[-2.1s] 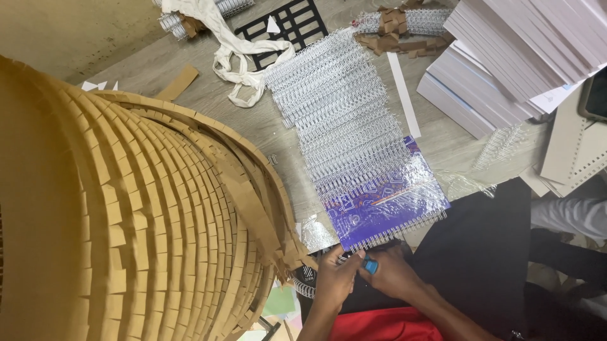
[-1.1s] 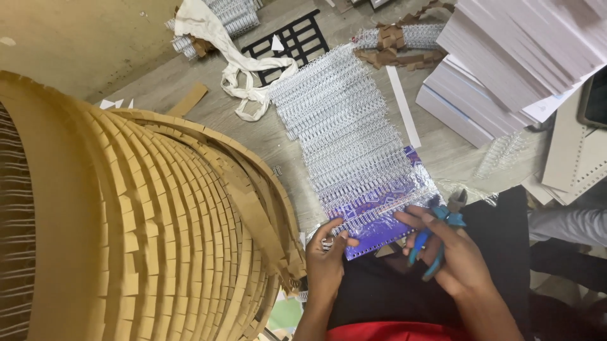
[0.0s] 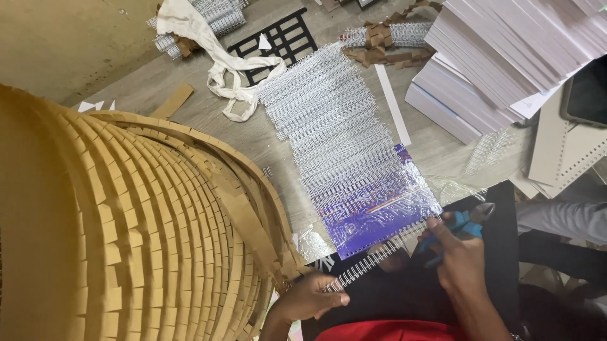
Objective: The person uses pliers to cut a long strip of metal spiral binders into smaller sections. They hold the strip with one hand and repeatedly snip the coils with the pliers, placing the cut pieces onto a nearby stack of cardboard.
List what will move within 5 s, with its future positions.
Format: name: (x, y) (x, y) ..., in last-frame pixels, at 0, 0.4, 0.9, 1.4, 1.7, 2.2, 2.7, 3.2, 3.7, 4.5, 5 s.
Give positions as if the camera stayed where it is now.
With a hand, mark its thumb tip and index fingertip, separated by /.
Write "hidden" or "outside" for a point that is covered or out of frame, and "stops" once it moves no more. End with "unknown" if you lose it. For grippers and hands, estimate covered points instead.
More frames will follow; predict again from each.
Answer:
blue-handled cutting pliers: (462, 224) (457, 221) (428, 259) (370, 269) (369, 270) (366, 272) (373, 273) (457, 229) (430, 223) (423, 246) (460, 224)
long metal spiral binding strip: (360, 268) (365, 250) (362, 252) (349, 267) (350, 266) (352, 268) (353, 273) (340, 301) (326, 266) (372, 267) (363, 252)
short cut spiral binder section: hidden hidden hidden hidden hidden hidden (398, 237) (393, 250) (369, 216) (369, 210) (369, 210)
left hand: (347, 296)/(332, 285) (347, 260)/(341, 281) (354, 259)/(340, 291) (347, 257)/(341, 252) (347, 257)/(344, 251) (352, 257)/(356, 274) (358, 259)/(359, 270) (358, 267)/(361, 263) (338, 237)/(326, 213) (367, 291)/(368, 293) (341, 272)/(334, 265)
right hand: (432, 219)/(442, 219) (429, 219)/(440, 217) (410, 254)/(416, 254) (380, 276)/(375, 269) (375, 277)/(369, 268) (358, 275)/(367, 279) (365, 278)/(373, 280) (431, 217)/(438, 225) (410, 218)/(399, 210) (394, 249)/(398, 253) (431, 219)/(441, 219)

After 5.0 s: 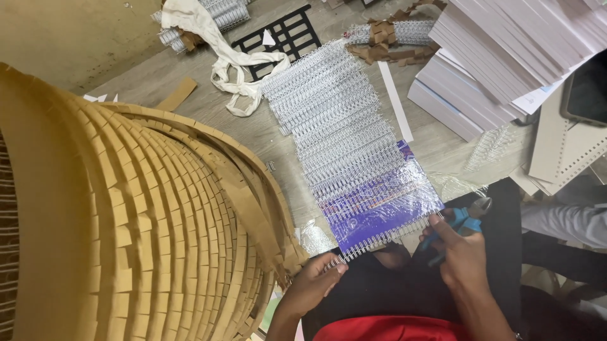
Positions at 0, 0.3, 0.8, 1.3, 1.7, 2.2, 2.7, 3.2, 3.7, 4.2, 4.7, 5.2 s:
blue-handled cutting pliers: (462, 220) (458, 219) (406, 260) (370, 267) (374, 270) (458, 221) (463, 228) (435, 212) (423, 247) (457, 226) (450, 232) (454, 225)
long metal spiral binding strip: (365, 246) (367, 245) (354, 256) (352, 263) (353, 272) (349, 294) (333, 266) (335, 266) (376, 264) (365, 247) (370, 245) (370, 247)
short cut spiral binder section: hidden hidden hidden hidden (402, 233) (399, 235) (389, 231) (375, 206) stops
left hand: (343, 266)/(336, 259) (348, 254)/(338, 280) (349, 254)/(351, 283) (347, 253)/(340, 248) (361, 254)/(361, 261) (358, 255)/(363, 256) (352, 249)/(349, 232) (346, 231)/(348, 216) (372, 283)/(373, 278) (343, 267)/(346, 278) (353, 252)/(337, 277) (353, 254)/(333, 278)
right hand: (433, 214)/(444, 215) (432, 215)/(442, 216) (394, 259)/(396, 252) (365, 269)/(373, 271) (362, 269)/(372, 280) (435, 211)/(439, 217) (441, 214)/(435, 217) (412, 212)/(404, 204) (397, 251)/(398, 253) (432, 220)/(442, 218) (431, 221)/(427, 230) (428, 215)/(434, 221)

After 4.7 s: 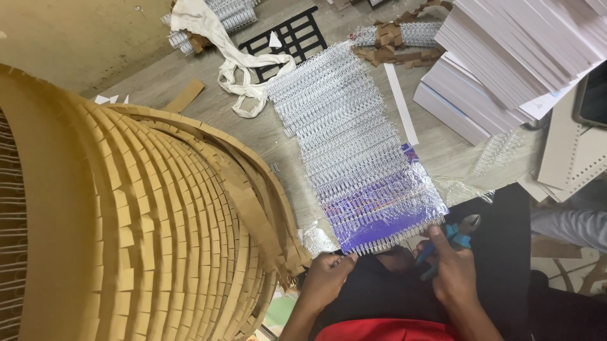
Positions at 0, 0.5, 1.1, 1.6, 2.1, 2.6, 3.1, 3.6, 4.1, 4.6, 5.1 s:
blue-handled cutting pliers: (453, 237) (457, 230) (382, 270) (373, 268) (370, 270) (459, 231) (462, 238) (413, 245) (464, 237) (460, 229) (458, 226)
long metal spiral binding strip: (372, 247) (371, 250) (360, 257) (353, 267) (354, 273) (352, 291) (334, 266) (352, 257) (378, 270) (364, 258) (369, 253)
short cut spiral binder section: hidden hidden hidden hidden (400, 235) (397, 241) (387, 237) (384, 221) stops
left hand: (355, 254)/(337, 279) (354, 256)/(334, 280) (355, 255)/(344, 290) (355, 258)/(354, 254) (363, 259)/(364, 265) (358, 254)/(363, 252) (348, 246)/(348, 225) (351, 242)/(369, 241) (354, 309)/(352, 323) (337, 278)/(343, 293) (348, 264)/(335, 287)
right hand: (435, 225)/(431, 233) (431, 219)/(437, 225) (387, 276)/(377, 262) (378, 276)/(375, 272) (360, 268)/(371, 281) (435, 219)/(437, 222) (440, 224)/(429, 222) (387, 253)/(385, 250) (432, 232)/(436, 232) (432, 224)/(440, 227) (430, 221)/(439, 230)

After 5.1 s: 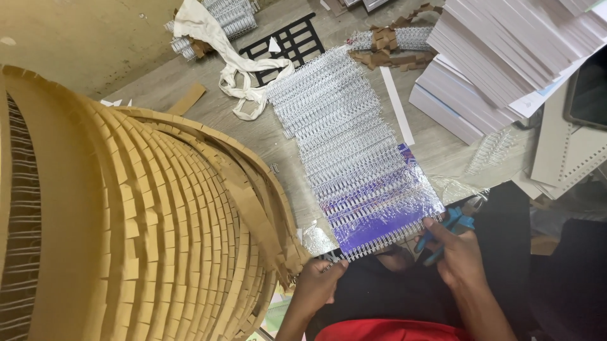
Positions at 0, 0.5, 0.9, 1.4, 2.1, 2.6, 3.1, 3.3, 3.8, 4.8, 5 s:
blue-handled cutting pliers: (451, 223) (413, 259) (369, 267) (369, 270) (457, 238) (430, 206) (422, 245) (461, 222) (462, 227) (369, 268) (367, 268)
long metal spiral binding strip: (365, 250) (354, 264) (349, 265) (350, 269) (346, 282) (334, 267) (373, 266) (368, 266) (361, 247) (350, 266) (350, 267)
short cut spiral binder section: hidden hidden hidden (400, 236) (396, 249) (367, 207) stops
left hand: (345, 261)/(332, 284) (355, 254)/(364, 274) (348, 253)/(348, 247) (361, 254)/(358, 265) (362, 265)/(365, 253) (348, 230)/(344, 212) (371, 286)/(372, 290) (350, 300)/(347, 304) (338, 266)/(336, 258) (347, 255)/(340, 251) (352, 254)/(349, 263)
right hand: (425, 218)/(434, 227) (401, 256)/(401, 249) (367, 271)/(372, 271) (363, 272)/(369, 278) (433, 223)/(435, 228) (413, 203)/(402, 199) (401, 250)/(400, 251) (431, 219)/(436, 220) (435, 217)/(445, 222) (378, 275)/(369, 267) (361, 273)/(365, 273)

